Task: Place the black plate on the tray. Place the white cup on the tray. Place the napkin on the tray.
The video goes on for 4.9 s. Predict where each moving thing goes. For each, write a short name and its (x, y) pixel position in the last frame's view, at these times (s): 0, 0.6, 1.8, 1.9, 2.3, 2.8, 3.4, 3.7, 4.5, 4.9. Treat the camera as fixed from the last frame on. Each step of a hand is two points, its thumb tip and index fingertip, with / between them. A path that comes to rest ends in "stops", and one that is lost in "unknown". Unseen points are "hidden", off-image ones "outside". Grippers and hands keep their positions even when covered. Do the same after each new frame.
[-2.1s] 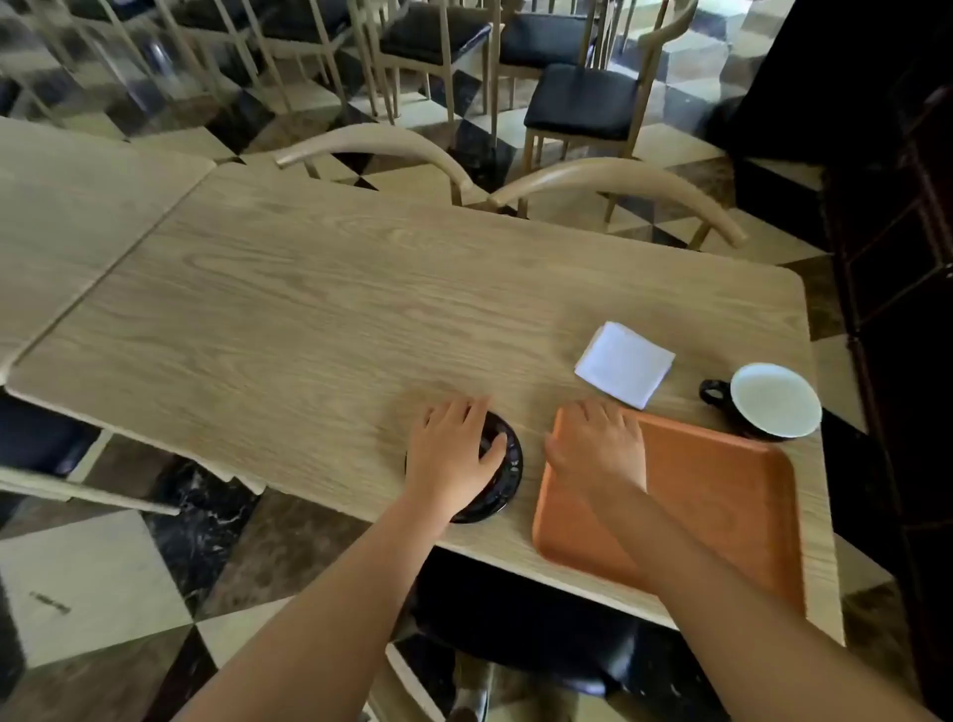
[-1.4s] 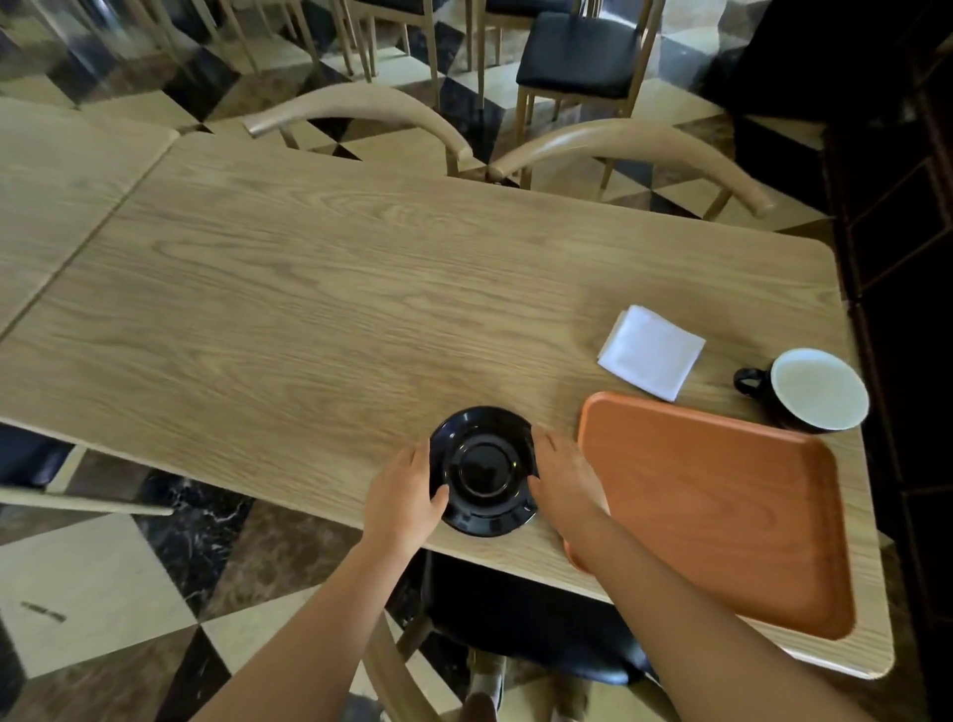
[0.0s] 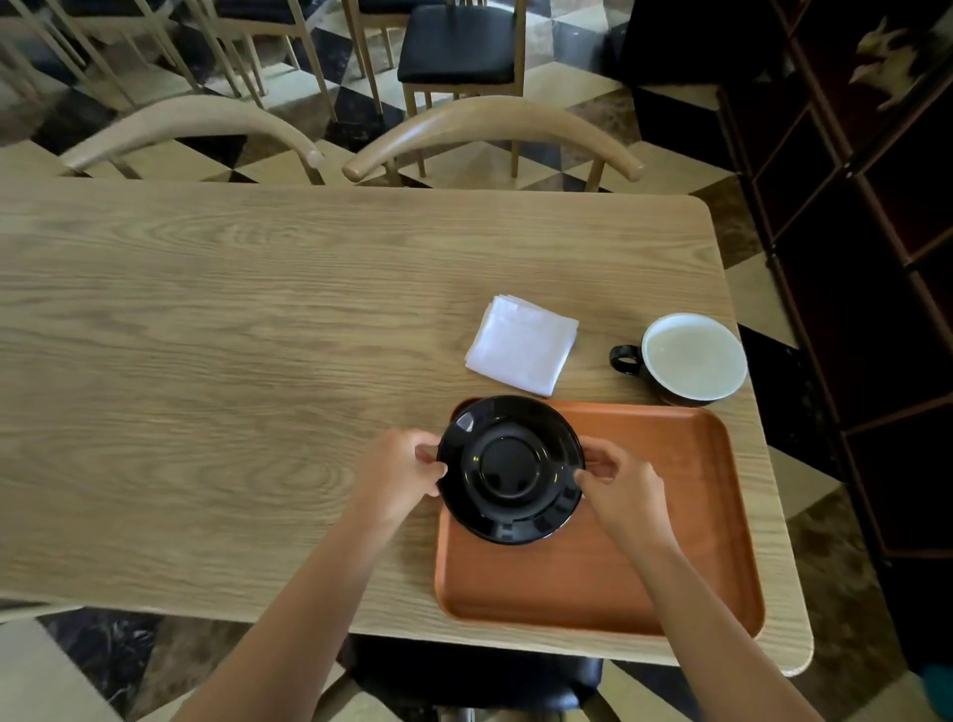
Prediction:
white cup with black exterior: (691, 360) (691, 360) (700, 416) (697, 431) stops
folded white napkin: (521, 345) (521, 345) (521, 345) (521, 345) (521, 345) (521, 345) (521, 345) (520, 345) (523, 325) (559, 387)
left hand: (441, 463)/(448, 442) (509, 397)/(509, 376) (673, 463)/(657, 419) (665, 475)/(651, 432) (657, 470)/(649, 426) (640, 461)/(646, 413) (498, 356)/(506, 313) (488, 322)/(479, 320) (493, 323)/(501, 316) (501, 386)/(507, 349)
right hand: (577, 473)/(566, 444) (736, 435)/(726, 412) (720, 469)/(730, 446) (720, 479)/(725, 461) (733, 478)/(727, 466) (720, 466)/(732, 445) (541, 366)/(540, 315) (541, 372)/(544, 322) (552, 325)/(553, 300) (604, 381)/(607, 340)

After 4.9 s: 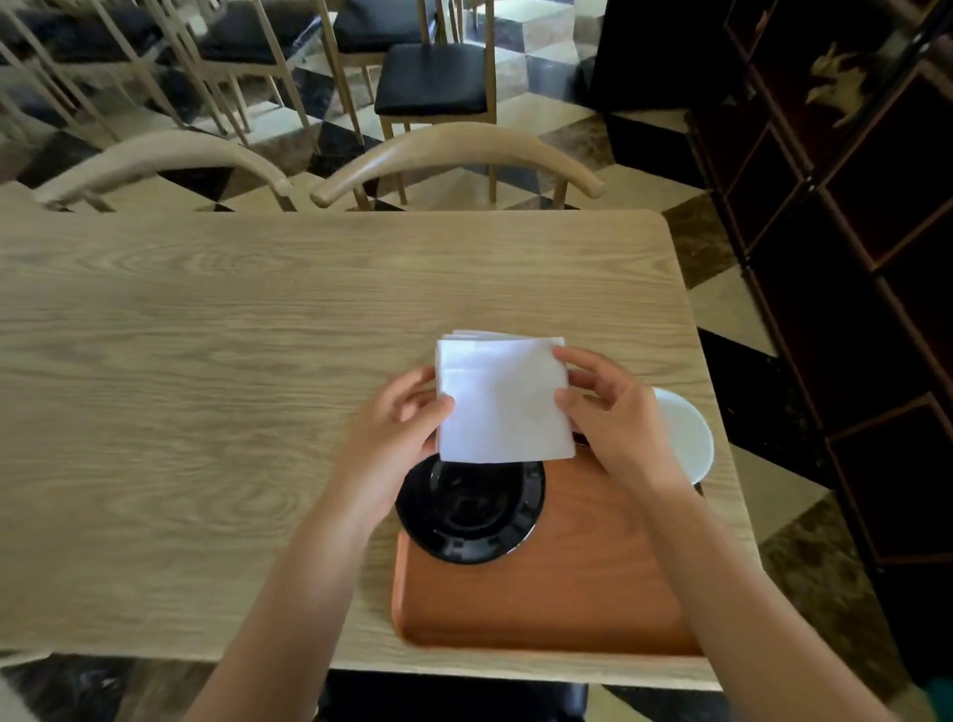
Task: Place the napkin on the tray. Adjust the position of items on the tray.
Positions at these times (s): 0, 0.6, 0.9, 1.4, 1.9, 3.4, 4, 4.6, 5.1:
black plate: (469, 499) (469, 499) (469, 499) (469, 499) (469, 499) (474, 515) stops
white cup with black exterior: (672, 438) (672, 438) (672, 438) (672, 438) (672, 438) (672, 438) (653, 439) (628, 446) (626, 448)
folded white napkin: (503, 397) (646, 588) (640, 579) (635, 581) (646, 585) stops
left hand: (448, 399)/(453, 361) (598, 618)/(611, 583) (595, 611)/(613, 571) (617, 648)/(623, 583) (588, 641)/(593, 565) (460, 630)/(451, 576) (633, 487)/(612, 459) (609, 501)/(592, 479) (627, 584)/(622, 532)
right hand: (554, 391)/(552, 349) (698, 617)/(692, 549) (699, 603)/(679, 532) (667, 632)/(663, 572) (630, 605)/(626, 553) (542, 605)/(532, 563) (691, 465)/(694, 424) (673, 466)/(664, 422) (696, 571)/(701, 515)

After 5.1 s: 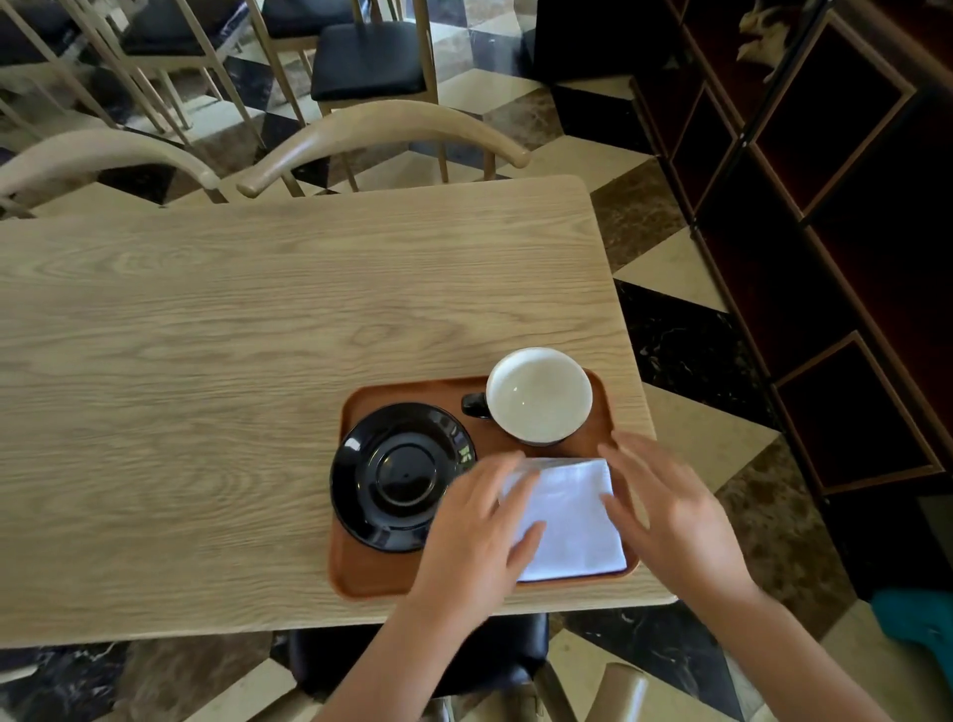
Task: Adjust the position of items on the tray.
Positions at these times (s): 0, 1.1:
folded white napkin: (564, 518) (544, 516)
left hand: (538, 517)/(533, 471) (534, 552)/(544, 502)
right hand: (604, 500)/(605, 449) (578, 602)/(570, 531)

